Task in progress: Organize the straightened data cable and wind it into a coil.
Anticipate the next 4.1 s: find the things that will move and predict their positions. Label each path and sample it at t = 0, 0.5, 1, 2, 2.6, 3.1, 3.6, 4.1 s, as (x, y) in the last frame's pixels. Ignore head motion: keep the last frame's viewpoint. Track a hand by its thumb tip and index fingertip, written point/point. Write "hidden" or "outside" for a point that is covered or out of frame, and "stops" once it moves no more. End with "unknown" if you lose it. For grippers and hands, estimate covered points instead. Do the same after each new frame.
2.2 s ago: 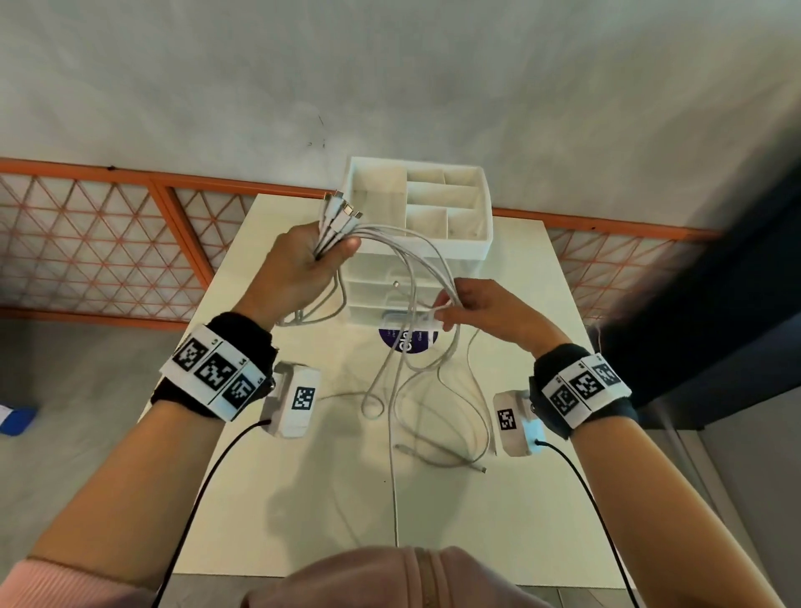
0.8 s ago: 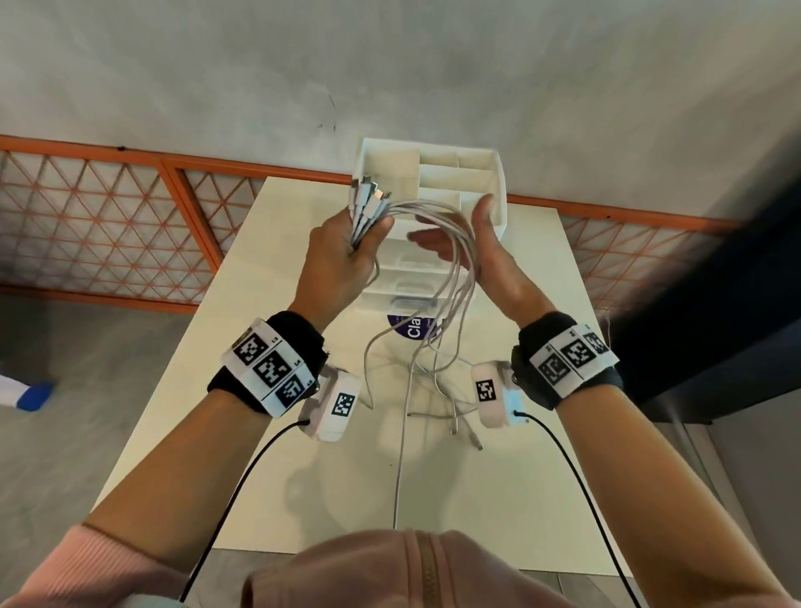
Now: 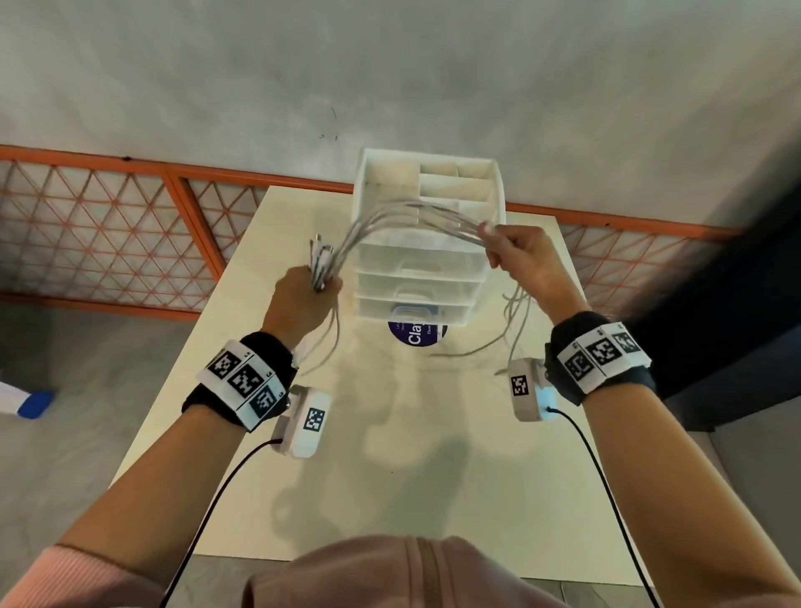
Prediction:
bundle of white data cables: (400, 216) (416, 290) (439, 270) (414, 229) (455, 253) (399, 302) (374, 275) (411, 295)
left hand: (338, 276)/(327, 287) (433, 304)/(429, 259) (431, 256)/(414, 279) (395, 193)/(377, 234) (439, 268)/(415, 276) (445, 241)/(409, 272) (340, 236)/(355, 258) (406, 262)/(389, 308)
right hand: (478, 219)/(495, 265) (427, 262)/(439, 298) (442, 322)/(479, 331) (480, 375)/(488, 346) (472, 260)/(491, 256) (407, 346)/(394, 302) (381, 258)/(401, 296) (400, 244)/(434, 271)

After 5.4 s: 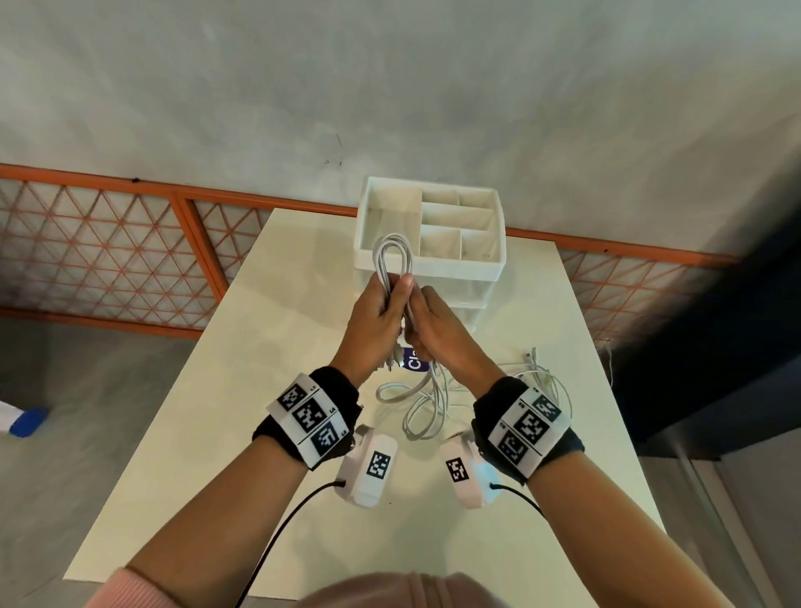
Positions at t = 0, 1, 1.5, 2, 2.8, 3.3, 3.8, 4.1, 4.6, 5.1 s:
bundle of white data cables: (403, 313) (402, 321) (368, 310) (373, 314) (413, 301) (397, 311) (422, 323) (409, 311) (405, 305) (404, 304)
left hand: (409, 273)/(413, 295) (411, 274)/(415, 291) (344, 235)/(351, 255) (377, 245)/(376, 262) (427, 264)/(419, 284) (415, 279)/(406, 298) (453, 318)/(442, 337) (421, 297)/(417, 325) (428, 282)/(426, 304) (418, 268)/(439, 282)
right hand: (407, 278)/(404, 314) (392, 304)/(389, 303) (382, 326)/(371, 366) (419, 321)/(457, 348) (418, 316)/(441, 330) (443, 295)/(467, 322) (422, 262)/(451, 235) (449, 243)/(463, 288) (442, 254)/(428, 303) (426, 245)/(397, 269)

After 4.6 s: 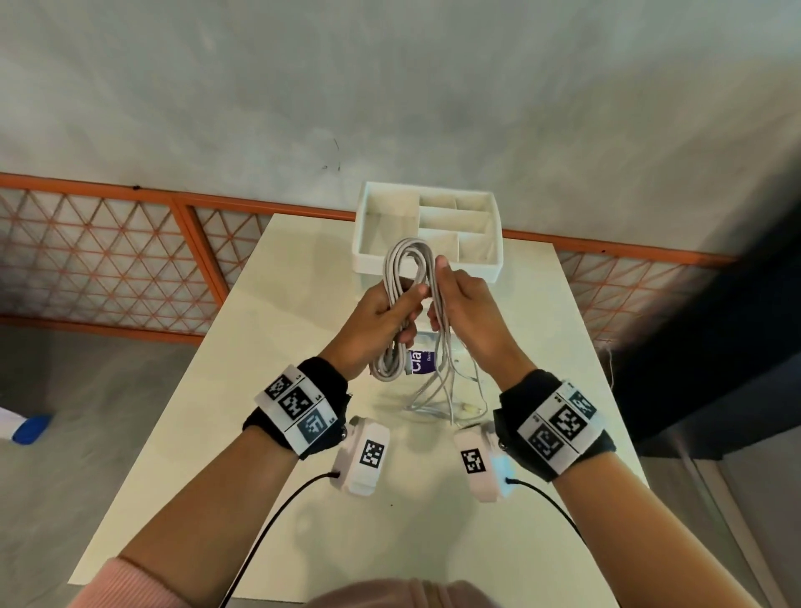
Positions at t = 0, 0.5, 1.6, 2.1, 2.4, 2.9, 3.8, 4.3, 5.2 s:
bundle of white data cables: (403, 307) (402, 307) (369, 285) (343, 280) (353, 284) (355, 290) (410, 316) (405, 328) (416, 330)
left hand: (425, 285)/(424, 306) (415, 271)/(437, 284) (367, 251)/(376, 265) (323, 239)/(333, 251) (342, 238)/(355, 260) (343, 235)/(349, 255) (441, 285)/(438, 323) (434, 299)/(436, 327) (436, 312)/(427, 338)
right hand: (439, 257)/(426, 305) (422, 249)/(394, 272) (387, 307)/(363, 293) (396, 310)/(378, 287) (382, 350)/(362, 311) (438, 322)/(421, 308) (419, 328)/(458, 267) (429, 295)/(461, 327) (447, 262)/(463, 296)

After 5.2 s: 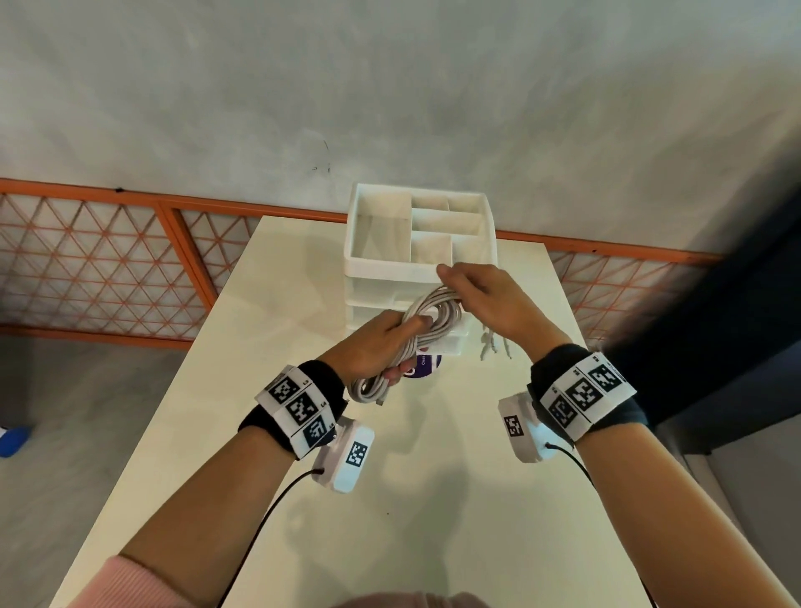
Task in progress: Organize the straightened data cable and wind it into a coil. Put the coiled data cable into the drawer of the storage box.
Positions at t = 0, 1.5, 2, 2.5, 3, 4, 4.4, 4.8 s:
bundle of white data cables: (411, 336) (390, 304) (410, 311) (429, 315) (436, 314) (441, 336) (448, 351) (465, 372)
left hand: (431, 318)/(422, 344) (407, 277)/(416, 295) (423, 282)/(437, 275) (443, 289)/(458, 303) (459, 300)/(449, 291) (433, 259)/(438, 278) (419, 259)/(434, 298) (426, 300)/(453, 326)
right hand: (441, 266)/(458, 300) (410, 292)/(399, 298) (425, 306)/(414, 304) (422, 318)/(417, 300) (421, 345)/(414, 313) (420, 360)/(424, 365) (433, 330)/(430, 365) (451, 351)/(451, 384)

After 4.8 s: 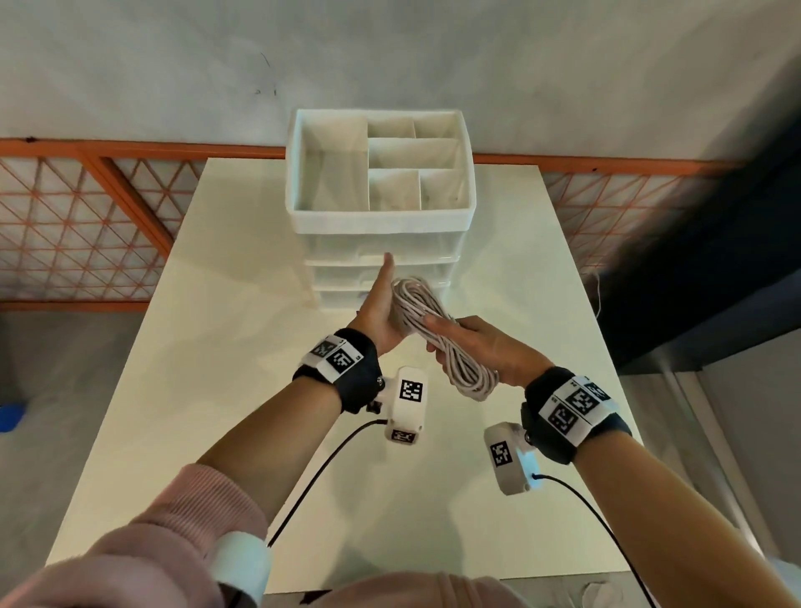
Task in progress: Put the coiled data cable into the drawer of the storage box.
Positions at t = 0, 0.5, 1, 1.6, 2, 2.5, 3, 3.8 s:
bundle of white data cables: (442, 338) (482, 344) (405, 301) (403, 288) (400, 292) (372, 292) (378, 299) (385, 295)
clear plastic drawer: (350, 301) (399, 302) (361, 345) (346, 321) (346, 330) (341, 327) (327, 336) (339, 348)
left hand: (395, 254)/(428, 283) (372, 261)/(389, 280) (376, 308)/(389, 324) (375, 311)/(393, 323) (375, 311)/(391, 325) (375, 314)/(395, 327) (376, 321)/(395, 335) (375, 321)/(391, 335)
right hand: (424, 316)/(427, 352) (466, 325)/(464, 360) (385, 293)/(382, 302) (375, 284)/(387, 302) (371, 287)/(402, 298) (353, 303)/(375, 298) (354, 303)/(382, 319) (366, 288)/(373, 284)

